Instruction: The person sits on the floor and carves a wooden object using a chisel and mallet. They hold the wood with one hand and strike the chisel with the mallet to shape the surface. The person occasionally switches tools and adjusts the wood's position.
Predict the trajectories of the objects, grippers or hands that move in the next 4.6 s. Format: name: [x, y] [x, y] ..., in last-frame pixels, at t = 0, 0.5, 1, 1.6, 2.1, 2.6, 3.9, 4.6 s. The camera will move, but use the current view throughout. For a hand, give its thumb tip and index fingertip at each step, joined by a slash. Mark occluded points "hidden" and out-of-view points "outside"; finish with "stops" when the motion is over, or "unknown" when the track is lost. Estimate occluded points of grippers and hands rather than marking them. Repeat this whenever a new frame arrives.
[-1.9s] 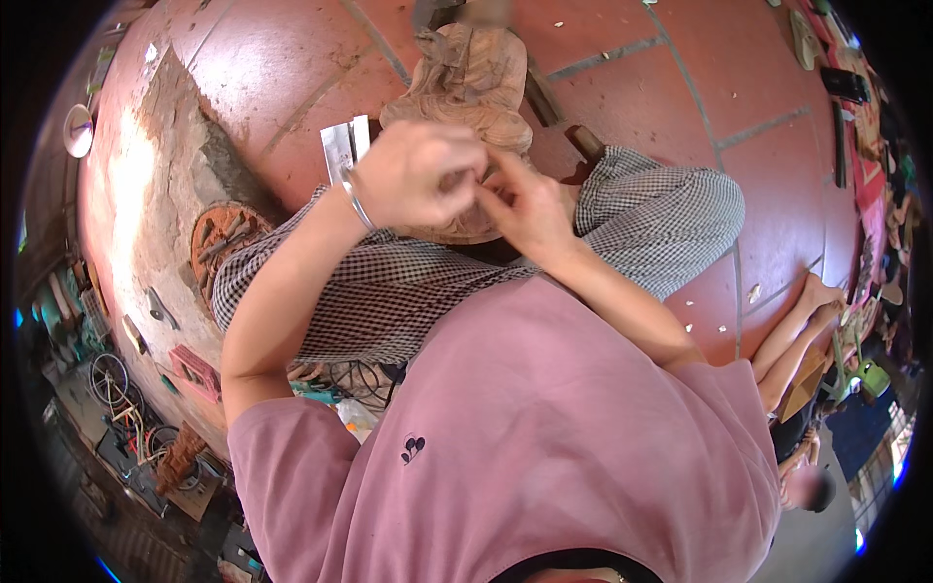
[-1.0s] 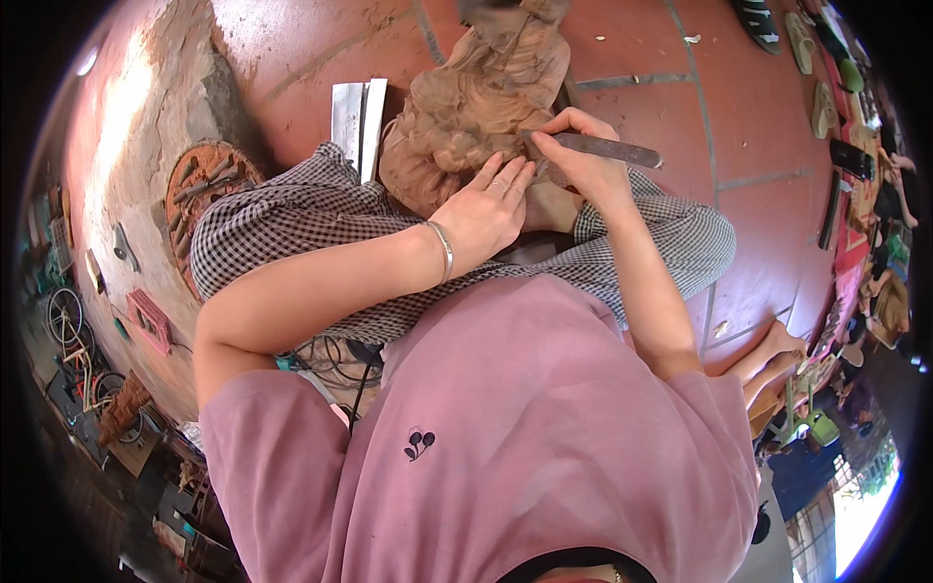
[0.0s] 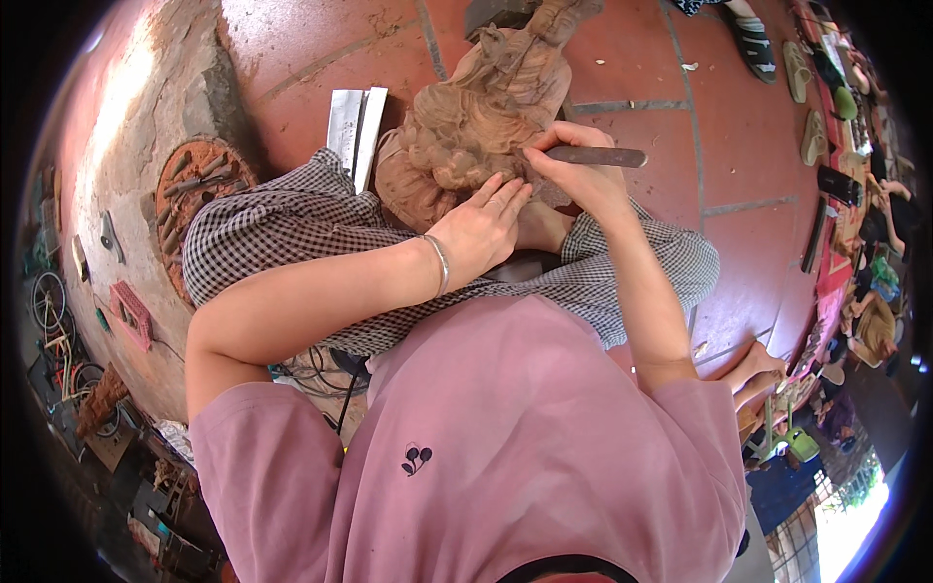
flat metal carving blade: [589, 154] [603, 157] [595, 161] [600, 170] [634, 187] [617, 181] [627, 182] [603, 223]
right hand: [533, 152]/[543, 151] [544, 160]/[558, 162] [540, 161]/[552, 161] [549, 165]/[557, 162] [571, 168]/[582, 165] [557, 162]/[561, 162] [572, 162]/[570, 168] [555, 181]/[556, 176]

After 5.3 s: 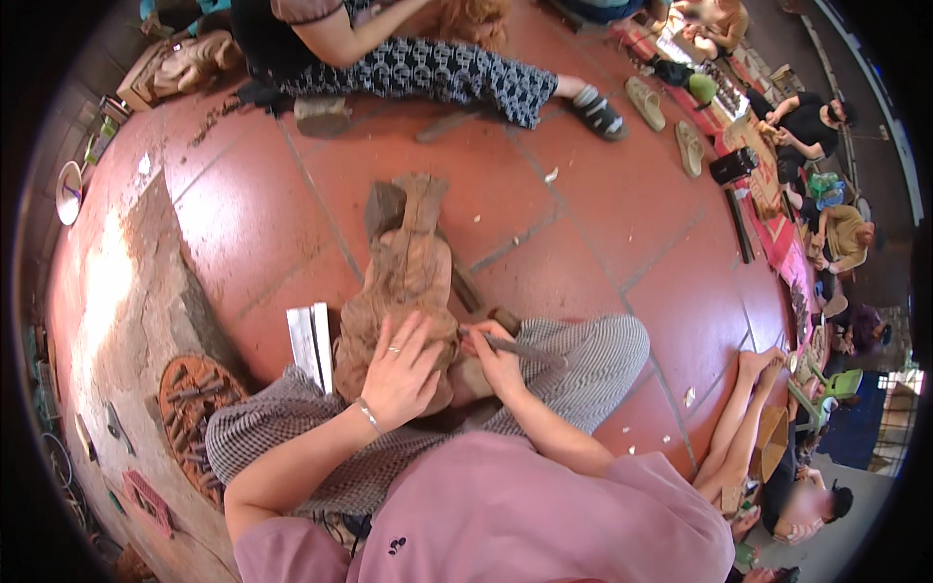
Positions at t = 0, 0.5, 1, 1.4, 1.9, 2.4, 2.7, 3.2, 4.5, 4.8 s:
flat metal carving blade: [513, 347] [496, 335] [490, 329] [489, 319] [483, 320] [501, 322] [498, 321] [498, 322] [514, 324] [495, 329]
left hand: [432, 374]/[435, 343] [369, 307]/[357, 299] [357, 290]/[354, 293] [363, 299]/[369, 300] [361, 298]/[371, 307] [381, 312]/[363, 293] [382, 350]/[368, 308] [383, 355]/[371, 304] [384, 381]/[387, 314] [383, 374]/[393, 310]
right hand: [468, 334]/[465, 335] [451, 340]/[446, 339] [438, 339]/[434, 340] [434, 338]/[432, 342] [429, 345]/[427, 347] [447, 330]/[444, 336] [440, 330]/[440, 335] [441, 331]/[437, 331] [468, 317]/[463, 321] [438, 328]/[439, 328]

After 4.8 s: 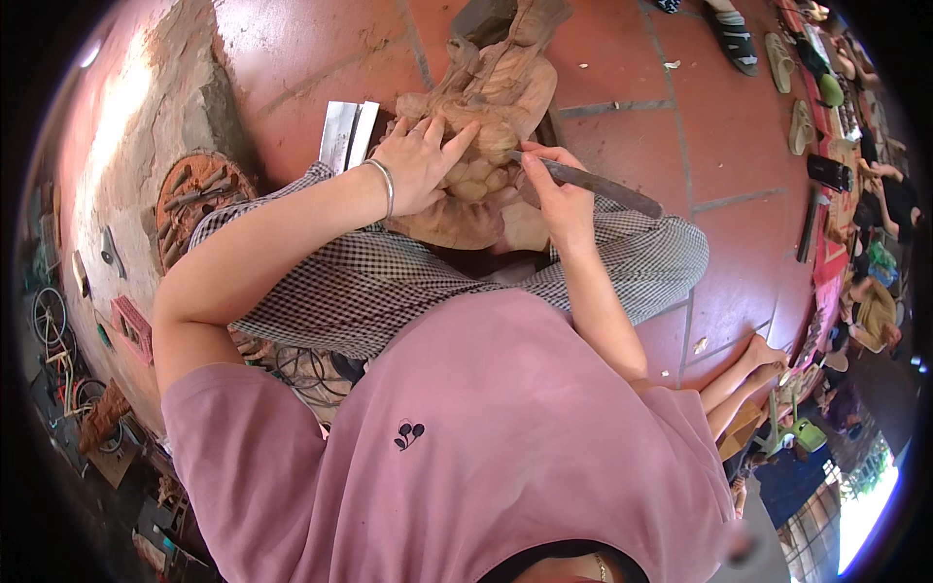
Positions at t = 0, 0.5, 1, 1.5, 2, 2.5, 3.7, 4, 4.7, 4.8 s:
flat metal carving blade: [592, 182] [568, 187] [586, 187] [586, 183] [571, 167] [574, 147] [584, 132] [586, 137] [578, 131] [577, 127]
left hand: [434, 193]/[472, 120] [436, 188]/[474, 119] [437, 187]/[476, 118] [436, 186]/[475, 117] [429, 183]/[470, 117] [419, 180]/[463, 116] stops
right hand: [527, 156]/[525, 157] [508, 157]/[516, 151] [517, 156]/[523, 155] [520, 154]/[525, 155] [517, 149]/[513, 149] [516, 137]/[511, 136] [519, 135]/[512, 135] [517, 136]/[511, 133] stops

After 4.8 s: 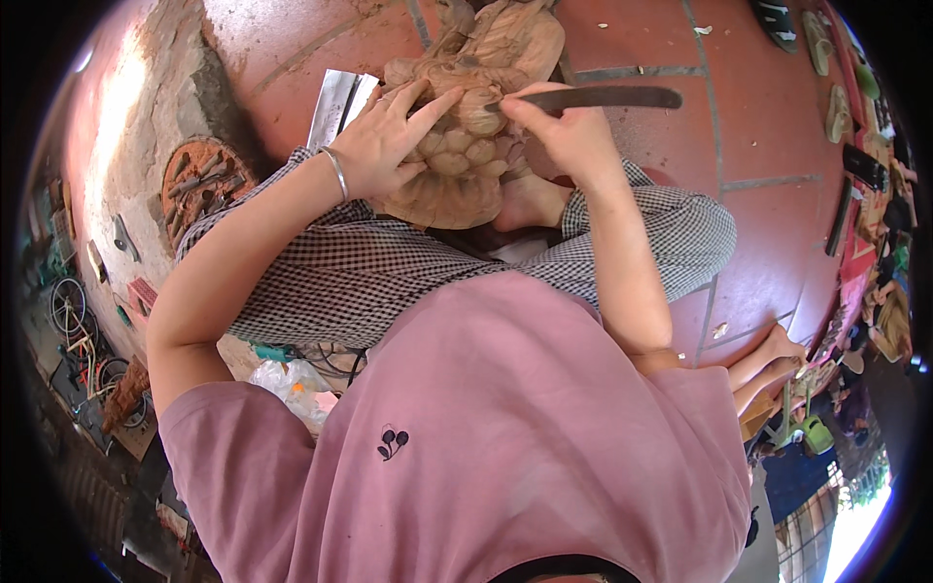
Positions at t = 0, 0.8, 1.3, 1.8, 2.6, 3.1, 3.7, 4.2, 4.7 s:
flat metal carving blade: [590, 98] [571, 148] [578, 133] [593, 119] [609, 99] [616, 76] stops
right hand: [512, 107]/[515, 109] [494, 124]/[496, 120] [507, 110]/[502, 112] [524, 106]/[519, 107] [548, 83]/[544, 84] [550, 67]/[558, 70] [547, 65]/[559, 68] [555, 59]/[564, 67] [557, 60]/[564, 66]

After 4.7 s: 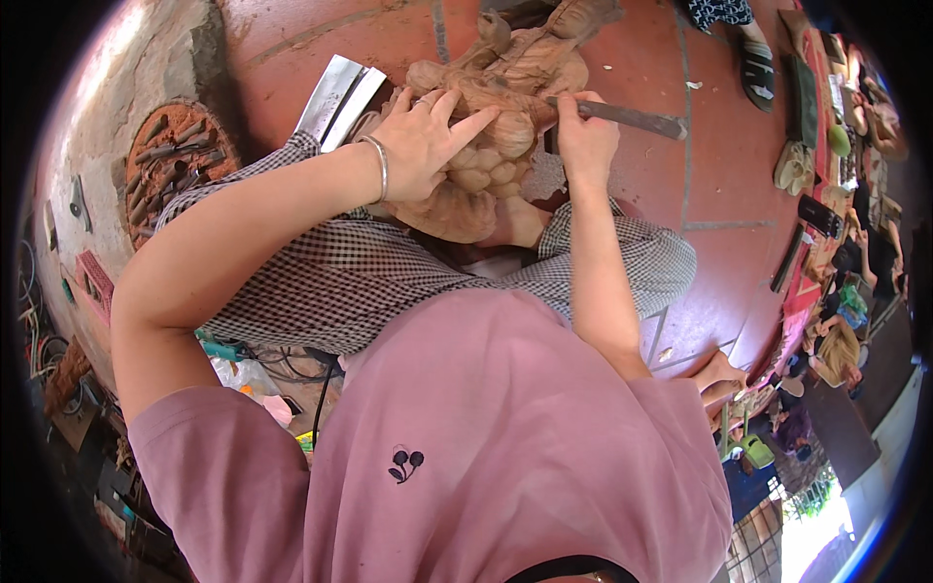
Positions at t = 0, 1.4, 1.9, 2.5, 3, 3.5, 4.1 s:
flat metal carving blade: [621, 115] [646, 108] [650, 101] [608, 97] [632, 83] [611, 95] [629, 87]
right hand: [569, 96]/[572, 101] [583, 86]/[583, 81] [585, 84]/[584, 82] [566, 78]/[575, 75] [576, 71]/[580, 73] [568, 79]/[573, 74] [577, 72]/[581, 73]

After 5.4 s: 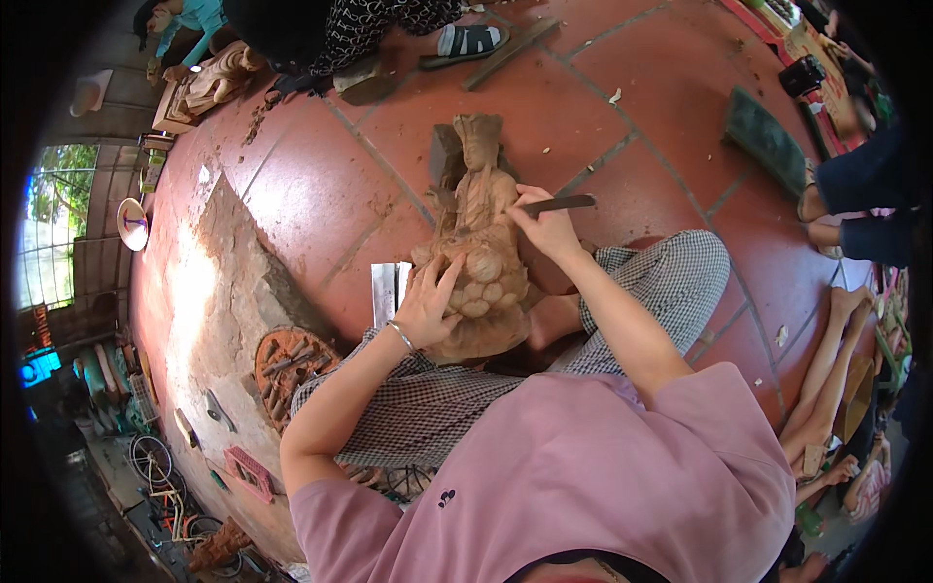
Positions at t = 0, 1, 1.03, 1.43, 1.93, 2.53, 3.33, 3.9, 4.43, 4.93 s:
carved wooden statue: [475, 251] [476, 250] [475, 250] [477, 248] [474, 249] [462, 254] [458, 253] [488, 249] [487, 272] [510, 243]
flat metal carving blade: [554, 204] [563, 209] [564, 203] [567, 200] [587, 215] [571, 251] [534, 98] [529, 88] [553, 110] [558, 109]
left hand: [458, 318]/[460, 255] [457, 315]/[460, 254] [457, 315]/[459, 253] [459, 314]/[461, 253] [456, 314]/[459, 251] [417, 299]/[417, 236] [403, 294]/[420, 245] [448, 311]/[454, 243] [450, 202]/[441, 202] [493, 139]/[499, 129]
right hand: [514, 205]/[521, 206] [518, 218]/[522, 215] [517, 219]/[522, 216] [518, 216]/[521, 212] [541, 217]/[545, 216] [529, 265]/[525, 258] [533, 121]/[523, 114] [528, 106]/[522, 115] [545, 122]/[528, 127] [548, 124]/[530, 132]

